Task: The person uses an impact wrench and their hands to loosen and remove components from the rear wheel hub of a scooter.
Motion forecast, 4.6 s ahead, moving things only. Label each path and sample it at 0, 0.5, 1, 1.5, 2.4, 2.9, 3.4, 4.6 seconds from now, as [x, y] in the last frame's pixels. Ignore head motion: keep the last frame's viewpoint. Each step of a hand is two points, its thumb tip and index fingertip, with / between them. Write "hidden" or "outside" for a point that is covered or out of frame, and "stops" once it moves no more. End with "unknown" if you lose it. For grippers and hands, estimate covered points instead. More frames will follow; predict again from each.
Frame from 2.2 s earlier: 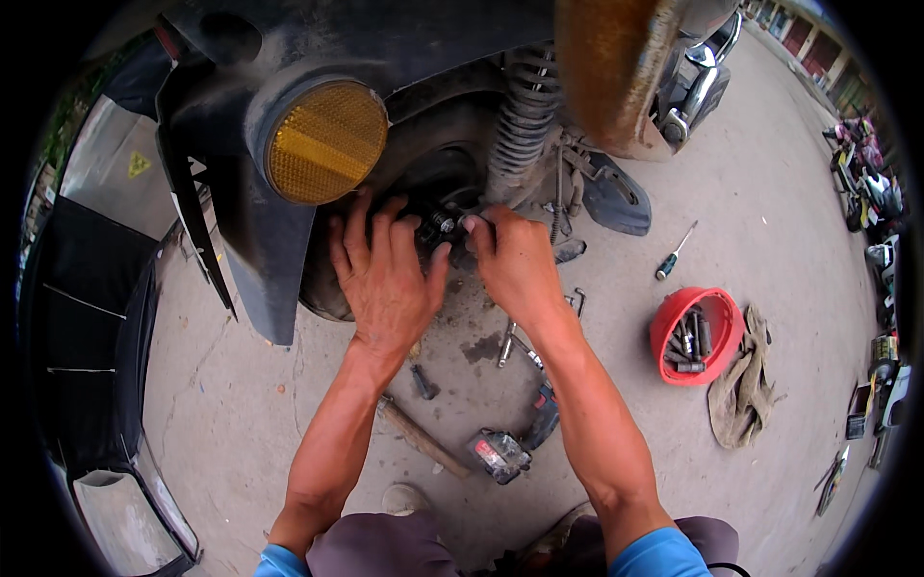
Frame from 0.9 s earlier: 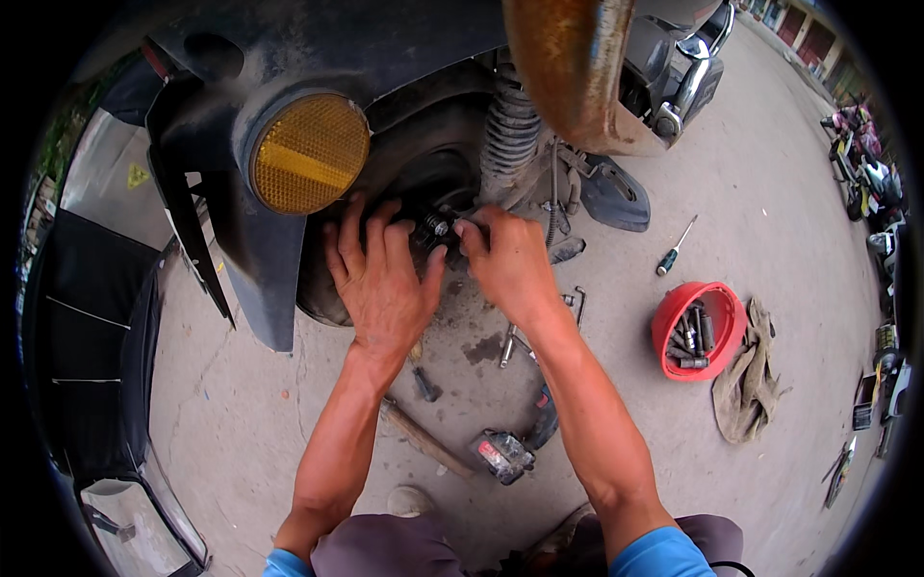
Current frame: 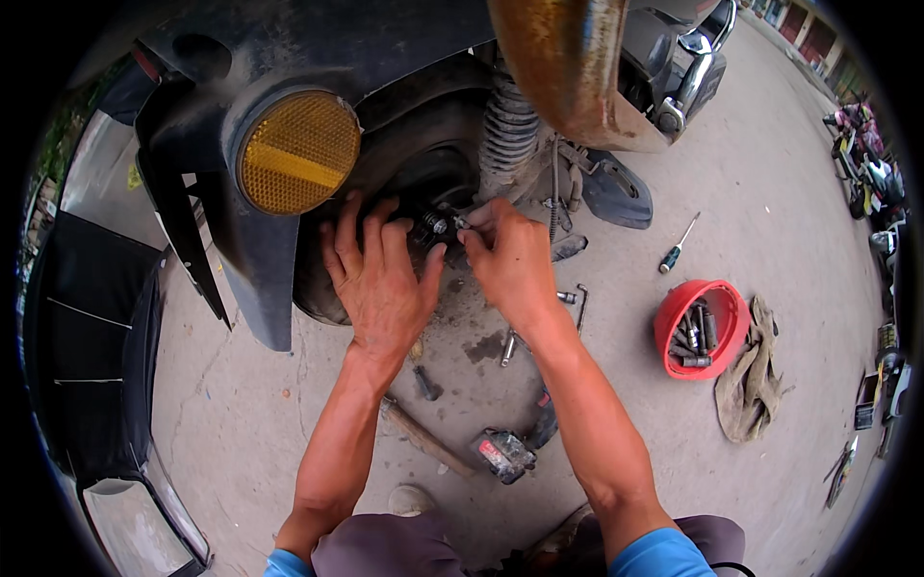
small metal bolt: [459, 219] [466, 208] [458, 210] [460, 209] [458, 210] [461, 209] [488, 217] [476, 238]
left hand: [435, 250]/[408, 224] [434, 250]/[407, 225] [435, 254]/[407, 227] [434, 255]/[408, 227] [436, 256]/[409, 229] [435, 256]/[408, 227] [369, 305]/[299, 288] [363, 316]/[314, 297]
right hand: [470, 232]/[480, 229] [471, 225]/[483, 224] [472, 224]/[474, 217] [472, 220]/[472, 212] [473, 223]/[472, 206] [470, 221]/[469, 206] [491, 232]/[503, 218] [479, 255]/[488, 244]

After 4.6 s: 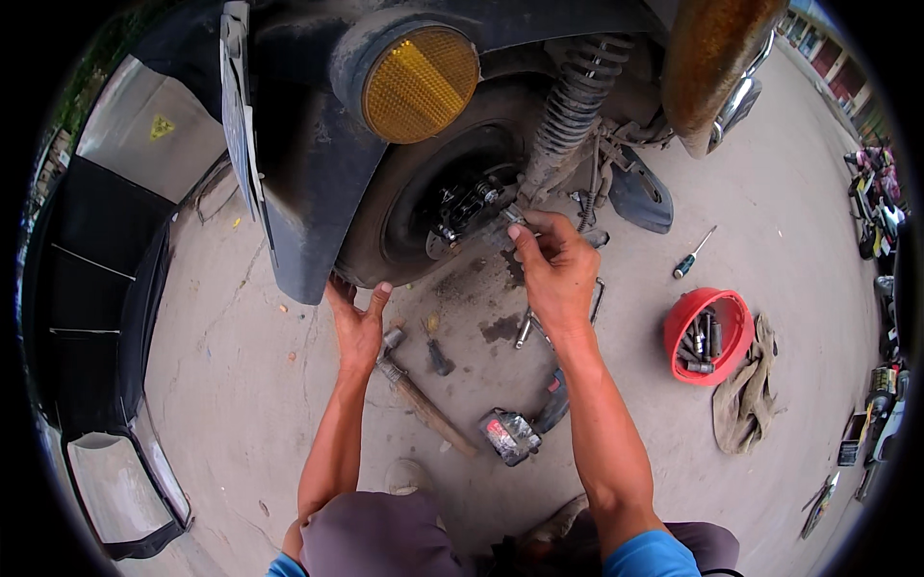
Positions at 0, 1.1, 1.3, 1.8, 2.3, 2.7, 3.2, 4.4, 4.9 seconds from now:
small metal bolt: [514, 216] [490, 293] [491, 265] hidden hidden hidden hidden hidden hidden
left hand: [388, 282]/[339, 259] [453, 295]/[465, 294] [457, 288]/[468, 286] [460, 290]/[468, 291] [451, 288]/[462, 296] [447, 291]/[455, 299] [448, 289]/[454, 294] [464, 300]/[469, 304] [484, 348]/[488, 338]
right hand: [516, 233]/[525, 223] [489, 292]/[497, 280] [490, 253]/[500, 253] [495, 240]/[479, 263] [511, 238]/[487, 253] [506, 233]/[502, 247] [510, 242]/[509, 241] [494, 243]/[493, 241] [521, 260]/[533, 259]

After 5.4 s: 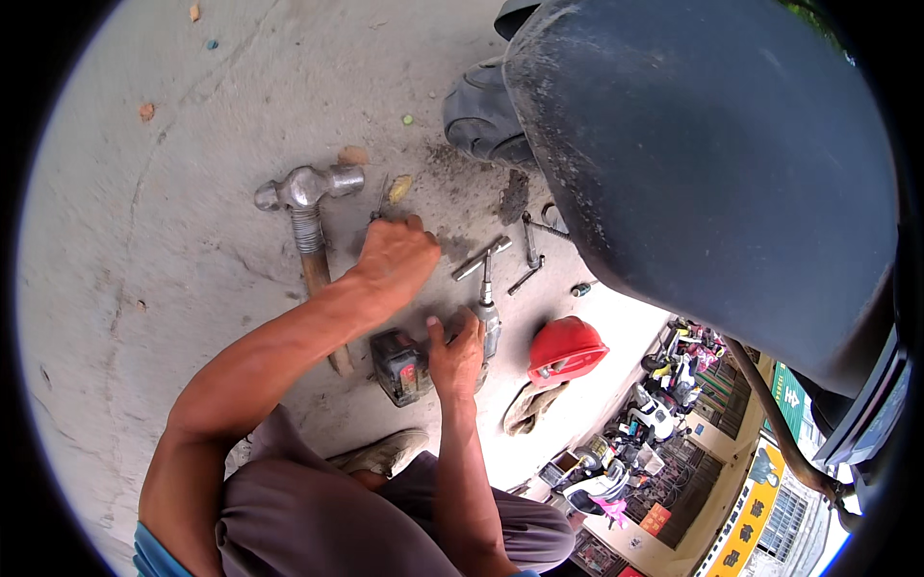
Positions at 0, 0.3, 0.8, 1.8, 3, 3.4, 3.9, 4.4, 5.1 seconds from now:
small metal bolt: hidden hidden [510, 297] [667, 218] [669, 224] [669, 220] [659, 208] [668, 214] [662, 203]
black scooter wheel with tire: [482, 115] [482, 115] [482, 115] [499, 41] [479, 45] [481, 43] [467, 49] [457, 58] [471, 32]
left hand: [406, 256]/[414, 249] [408, 259]/[409, 252] [519, 289]/[508, 281] [514, 211]/[565, 83] [552, 137]/outside [532, 129]/outside [460, 146]/[432, 40] [452, 148]/[430, 63] [467, 137]/[439, 27]
right hand: [439, 319]/[466, 306] [436, 304]/[448, 291] [503, 311]/[527, 294] [659, 232]/[663, 226] [656, 236]/[675, 227] [658, 233]/[672, 224] [647, 223]/[659, 215] [661, 223]/[666, 217] [649, 211]/[657, 210]

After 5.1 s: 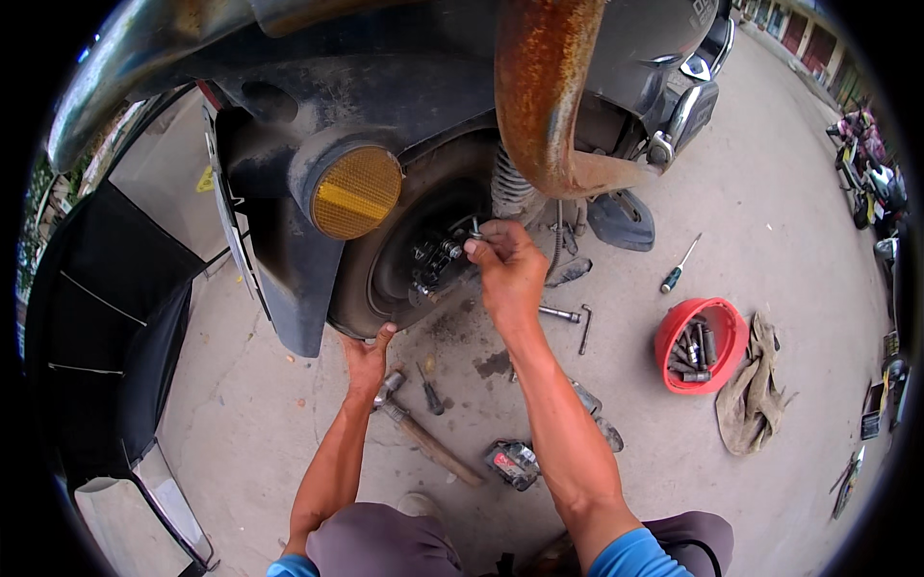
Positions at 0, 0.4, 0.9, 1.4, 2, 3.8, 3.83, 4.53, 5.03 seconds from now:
black scooter wheel with tire: [419, 250] [416, 247] [418, 243] [417, 242] [415, 242] [414, 273] [413, 268] [414, 255] [411, 254]
left hand: [395, 325]/[351, 301] [378, 321]/[322, 303] [378, 322]/[317, 300] [381, 322]/[328, 300] [382, 324]/[329, 303] [393, 317]/[344, 288] [391, 316]/[342, 287] [402, 327]/[358, 305] [398, 328]/[348, 305]
right hand: [475, 243]/[483, 232] [473, 243]/[481, 232] [474, 244]/[482, 232] [474, 241]/[482, 229] [475, 241]/[483, 230] [530, 219]/[529, 195] [527, 221]/[524, 196] [556, 208]/[551, 200] [556, 198]/[544, 196]

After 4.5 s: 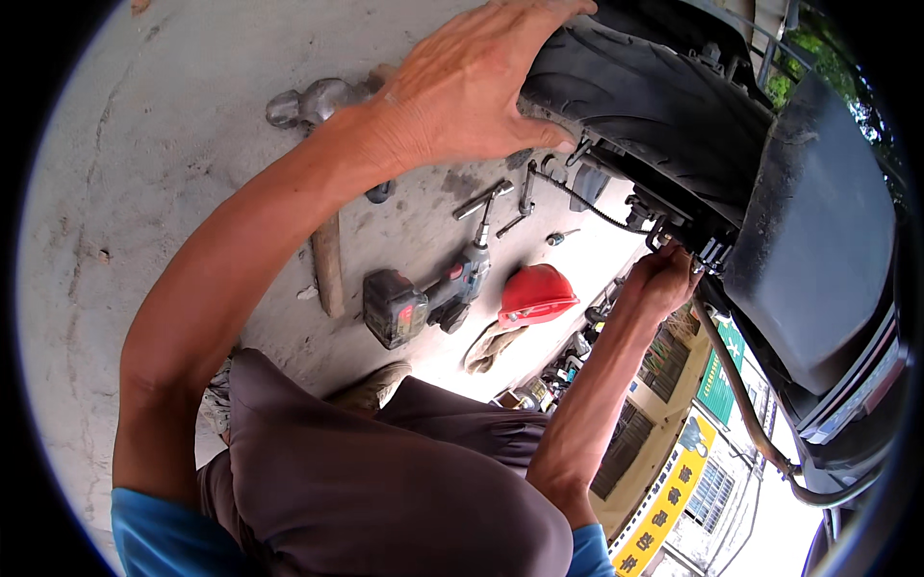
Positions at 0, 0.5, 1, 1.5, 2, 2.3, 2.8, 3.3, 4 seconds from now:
black scooter wheel with tire: [657, 113] [670, 126] [691, 134] [679, 131] [682, 130] [674, 119] stops
left hand: [556, 115]/[574, 11] [565, 122]/[593, 9] [580, 124]/[610, 14] [534, 106]/[541, 11] [583, 124]/[603, 3] [557, 198]/[534, 168] [676, 240]/[670, 256] [663, 243]/[654, 253] [660, 229]/[660, 241]
right hand: [680, 245]/[689, 245] [688, 246]/[694, 244] [684, 245]/[694, 239] [694, 247]/[698, 239] [695, 249]/[702, 240] [690, 250]/[694, 245] [683, 239]/[673, 252] [682, 242]/[671, 233] [640, 286]/[639, 276]

